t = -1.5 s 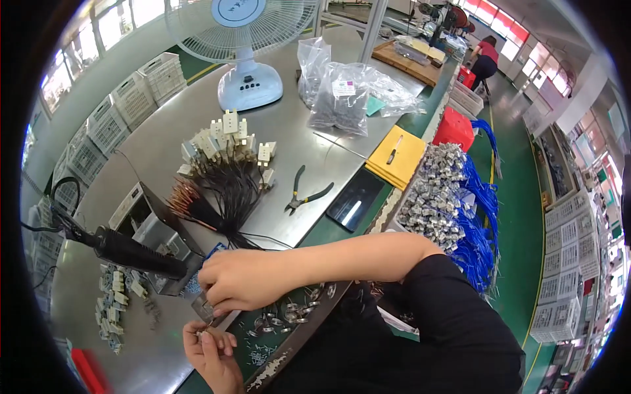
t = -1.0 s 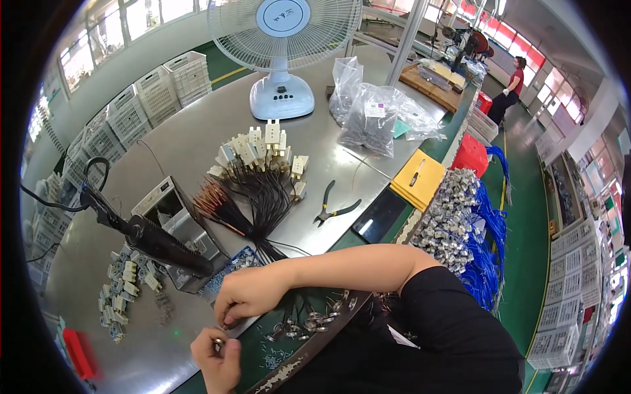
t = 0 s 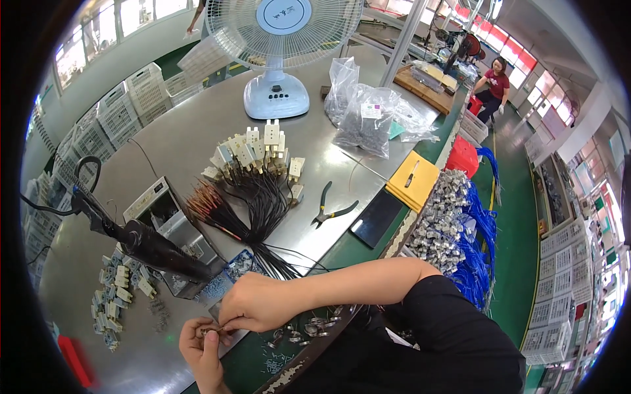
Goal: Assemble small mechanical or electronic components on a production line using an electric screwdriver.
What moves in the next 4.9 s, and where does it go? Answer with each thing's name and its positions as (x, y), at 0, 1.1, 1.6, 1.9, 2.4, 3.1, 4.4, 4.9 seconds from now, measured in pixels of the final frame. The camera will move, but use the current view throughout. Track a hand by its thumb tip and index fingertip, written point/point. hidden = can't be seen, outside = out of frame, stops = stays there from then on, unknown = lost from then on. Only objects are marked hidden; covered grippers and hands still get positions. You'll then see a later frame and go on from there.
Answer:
round metal capsule with black lead: (205, 332) (227, 328) (232, 323) (222, 324) (210, 309) (228, 319) (261, 317) (253, 301)
left hand: (206, 329)/(210, 324) (224, 335)/(234, 317) (254, 335)/(227, 327) (234, 321)/(223, 320) (206, 310)/(202, 307) (216, 321)/(230, 312) (155, 350)/(142, 339) (132, 349)/(116, 343)
right hand: (234, 329)/(231, 325) (241, 318)/(236, 314) (238, 318)/(237, 311) (227, 312)/(229, 306) (227, 313)/(209, 303) (238, 304)/(223, 299) (265, 289)/(252, 281) (256, 277)/(251, 273)

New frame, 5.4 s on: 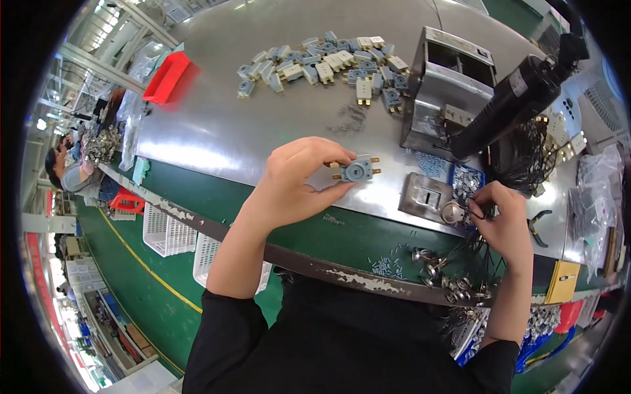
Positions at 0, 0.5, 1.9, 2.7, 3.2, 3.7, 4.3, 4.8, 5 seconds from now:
round metal capsule with black lead: (452, 213) (464, 226) (442, 226) (434, 225) stops
grey thermostat housing with brass terminals: (356, 170) (424, 199) (429, 197) stops
small coil spring: hidden hidden (370, 187) (398, 179) (384, 154) (392, 179) (392, 174) stops
left hand: (349, 183)/(347, 161) (418, 207)/(431, 197) (371, 196)/(371, 189) (388, 179)/(390, 183) (381, 154)/(383, 151) (384, 177)/(386, 183) (384, 184)/(386, 187) (380, 168)/(387, 172) (382, 166)/(388, 182)
right hand: (477, 210)/(480, 202) (479, 209)/(475, 191) (465, 225)/(457, 215) (412, 195)/(410, 173) (415, 177)/(421, 170) (395, 193)/(409, 182) (401, 159)/(413, 194) (397, 181)/(400, 166) (395, 183)/(395, 170)

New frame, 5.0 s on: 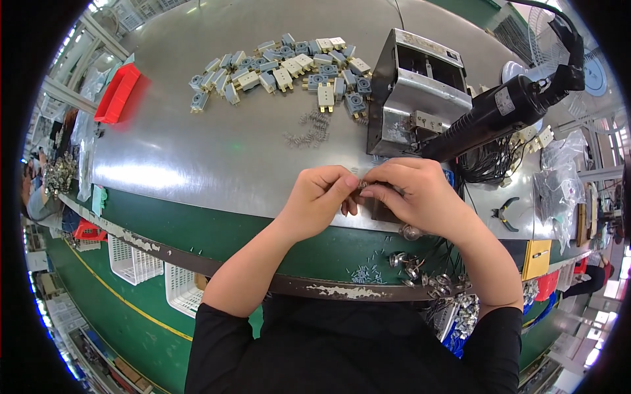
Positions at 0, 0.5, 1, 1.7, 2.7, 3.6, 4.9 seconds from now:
round metal capsule with black lead: (411, 231) (411, 231) (411, 231) (411, 231) (407, 228) (469, 176) (403, 203)
small coil spring: (361, 184) (349, 168) (359, 180) hidden hidden hidden hidden
left hand: (353, 177)/(359, 192) (341, 166)/(344, 172) (348, 175)/(355, 188) (330, 169)/(333, 159) (345, 139)/(344, 128) (404, 213)/(406, 198) (408, 215)/(411, 190)
right hand: (369, 195)/(368, 182) (369, 188)/(375, 177) (365, 190)/(365, 181) (367, 183)/(371, 172) (454, 229)/(454, 224) (490, 195)/(474, 188) (427, 205)/(421, 200)

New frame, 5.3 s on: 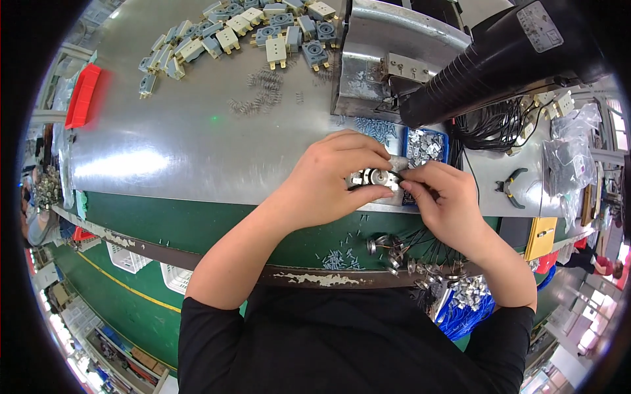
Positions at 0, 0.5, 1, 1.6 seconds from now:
right hand: (407, 185)/(405, 177) (410, 186)/(406, 179) (425, 168)/(410, 158) (415, 173)/(408, 162)

